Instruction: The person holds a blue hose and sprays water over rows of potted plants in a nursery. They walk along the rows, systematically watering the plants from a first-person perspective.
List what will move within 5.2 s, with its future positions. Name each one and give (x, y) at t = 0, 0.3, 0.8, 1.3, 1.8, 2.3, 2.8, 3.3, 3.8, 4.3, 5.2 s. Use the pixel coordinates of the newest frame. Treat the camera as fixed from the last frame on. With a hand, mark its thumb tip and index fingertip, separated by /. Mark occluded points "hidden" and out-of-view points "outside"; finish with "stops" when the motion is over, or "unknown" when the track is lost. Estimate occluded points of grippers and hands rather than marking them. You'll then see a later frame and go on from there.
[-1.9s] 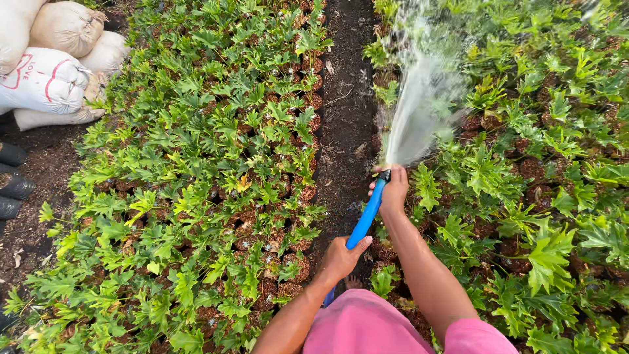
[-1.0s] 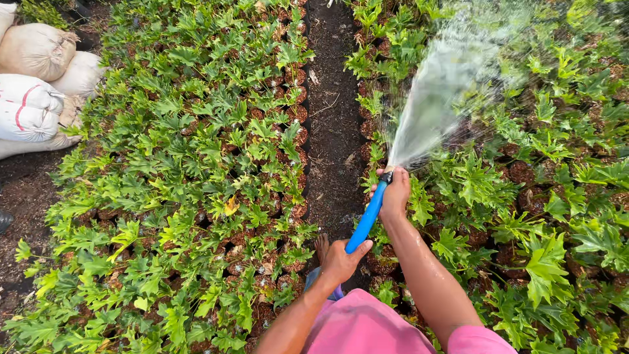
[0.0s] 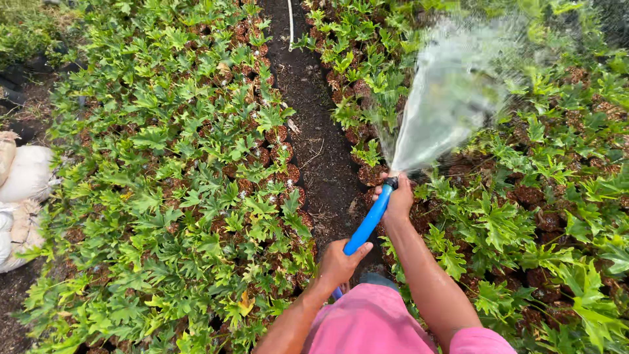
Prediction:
blue garden hose: (372, 219) (379, 191) (400, 128) (395, 57) (403, 75) (364, 72) (361, 58) (348, 67) (327, 62) (304, 68) (309, 65)
left hand: (370, 245)/(354, 261) (376, 210)/(361, 219) (396, 137)/(378, 145) (401, 59)/(379, 71) (402, 70)/(382, 81) (367, 71)/(349, 86) (365, 55)/(348, 74) (352, 64)/(341, 80) (330, 69)/(333, 87) (306, 75)/(314, 92) (311, 74)/(316, 93)
right hand: (403, 175)/(387, 176) (415, 153)/(403, 150) (430, 106)/(420, 102) (416, 32)/(407, 32) (430, 58)/(419, 53) (384, 47)/(375, 47) (379, 29)/(369, 27) (360, 45)/(353, 44) (336, 33)/(330, 33) (311, 37)/(309, 36) (315, 31)/(311, 31)

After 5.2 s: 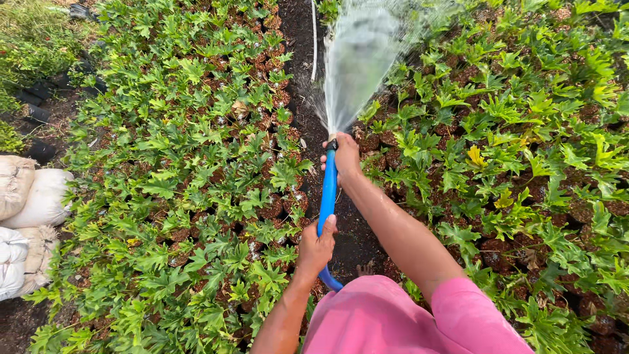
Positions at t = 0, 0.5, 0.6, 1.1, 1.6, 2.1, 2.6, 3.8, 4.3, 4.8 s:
blue garden hose: (329, 192) (318, 236) (322, 226) (333, 192) (336, 163) (312, 92) (279, 24) outside outside outside
left hand: (331, 219)/(336, 239) (311, 262)/(312, 281) (317, 257)/(316, 275) (336, 222)/(336, 240) (342, 189)/(344, 207) (316, 114)/(318, 132) (279, 43)/(278, 59) outside outside outside
right hand: (339, 139)/(334, 137) (340, 192)/(333, 192) (344, 177)/(335, 180) (341, 135)/(336, 138) (339, 108)/(334, 113) (315, 47)/(311, 51) outside outside outside outside

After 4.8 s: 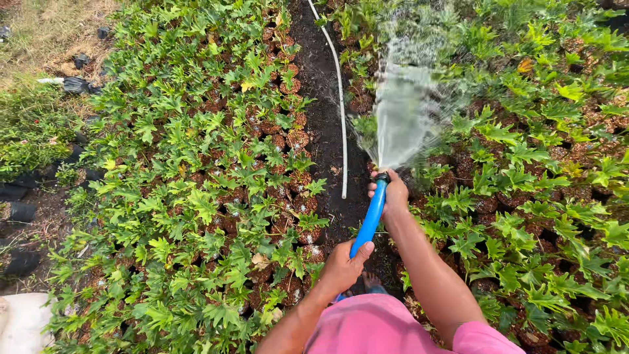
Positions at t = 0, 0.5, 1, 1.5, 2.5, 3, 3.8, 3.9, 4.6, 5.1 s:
blue garden hose: (371, 218) (405, 208) (427, 199) (463, 204) (448, 194) (432, 195) (446, 173) (437, 168) (356, 96) (334, 62)
left hand: (373, 247)/(365, 257) (388, 244)/(373, 258) (413, 228)/(391, 237) (446, 221)/(420, 228) (438, 215)/(415, 226) (427, 219)/(408, 230) (436, 200)/(417, 212) (429, 195)/(411, 208) (349, 119)/(343, 138) (328, 83)/(312, 89)
right hand: (389, 167)/(381, 168) (431, 152)/(420, 150) (458, 146)/(448, 142) (500, 162)/(491, 157) (475, 154)/(464, 152) (449, 151)/(438, 149) (470, 123)/(460, 120) (457, 118)/(445, 115) (370, 55)/(365, 56) (356, 29)/(351, 29)

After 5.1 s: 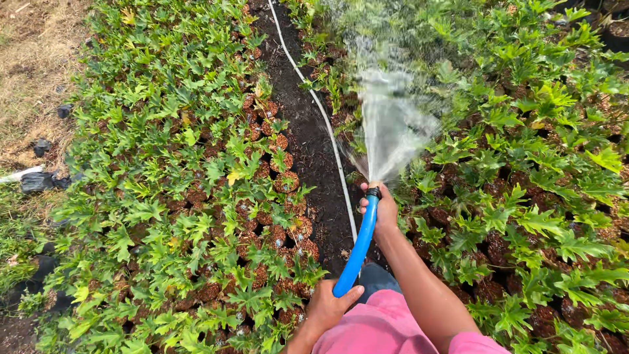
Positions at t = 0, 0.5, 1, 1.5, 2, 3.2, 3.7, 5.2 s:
blue garden hose: (362, 245) (364, 141) (365, 71) (314, 38) (298, 19) (281, 50) (276, 38) outside
left hand: (362, 290)/(341, 302) (358, 173)/(341, 180) (353, 91)/(341, 96) (302, 45)/(297, 53) (288, 32)/(272, 35) (283, 65)/(272, 74) (284, 59)/(269, 67) (264, 9)/(256, 15)
right hand: (380, 185)/(374, 183) (384, 101)/(376, 101) (393, 44)/(383, 43) (341, 15)/(332, 15) outside (289, 22)/(287, 23) (283, 1)/(280, 4) outside

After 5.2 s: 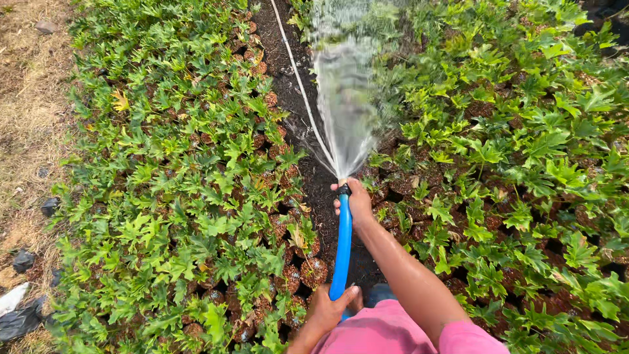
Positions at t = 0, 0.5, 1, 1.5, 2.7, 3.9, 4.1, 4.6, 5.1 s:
blue garden hose: (344, 247) (317, 151) (298, 70) (275, 19) (339, 47) (395, 61) (393, 58) (363, 39) (376, 47)
left hand: (356, 290)/(344, 306) (327, 186)/(311, 198) (307, 97)/(298, 107) (280, 45)/(268, 55) (346, 54)/(335, 64) (383, 58)/(367, 54) (382, 56)/(365, 52) (364, 43)/(347, 46) (371, 44)/(352, 47)
right hand: (349, 180)/(343, 183) (321, 99)/(316, 103) (299, 21)/(295, 24) outside (353, 22)/(350, 24) (423, 57)/(416, 50) (422, 56)/(413, 48) (378, 21)/(368, 18) (401, 37)/(389, 34)

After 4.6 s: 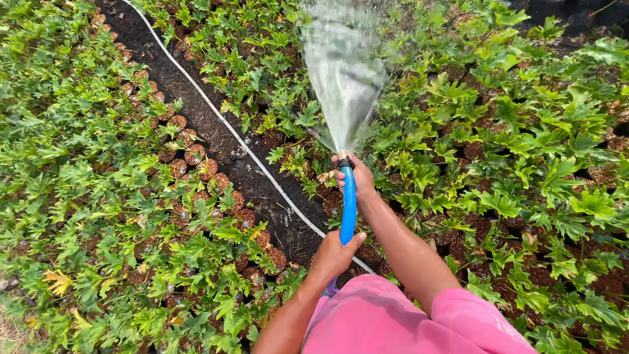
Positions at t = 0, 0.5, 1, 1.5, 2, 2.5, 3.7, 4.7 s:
blue garden hose: (350, 206) (373, 215) (347, 224) (329, 228) (399, 249) (457, 277) (361, 238) (315, 228)
left hand: (365, 234)/(345, 251) (379, 245)/(357, 258) (359, 255)/(341, 269) (342, 253)/(333, 271) (398, 273)/(372, 271) (443, 297)/(417, 284) (360, 270)/(340, 275) (328, 252)/(320, 272)
right hand: (350, 156)/(336, 157) (386, 168)/(370, 169) (350, 172)/(343, 175) (330, 183)/(325, 185) (428, 218)/(418, 215) (510, 274)/(493, 259) (395, 198)/(386, 198) (313, 180)/(308, 182)

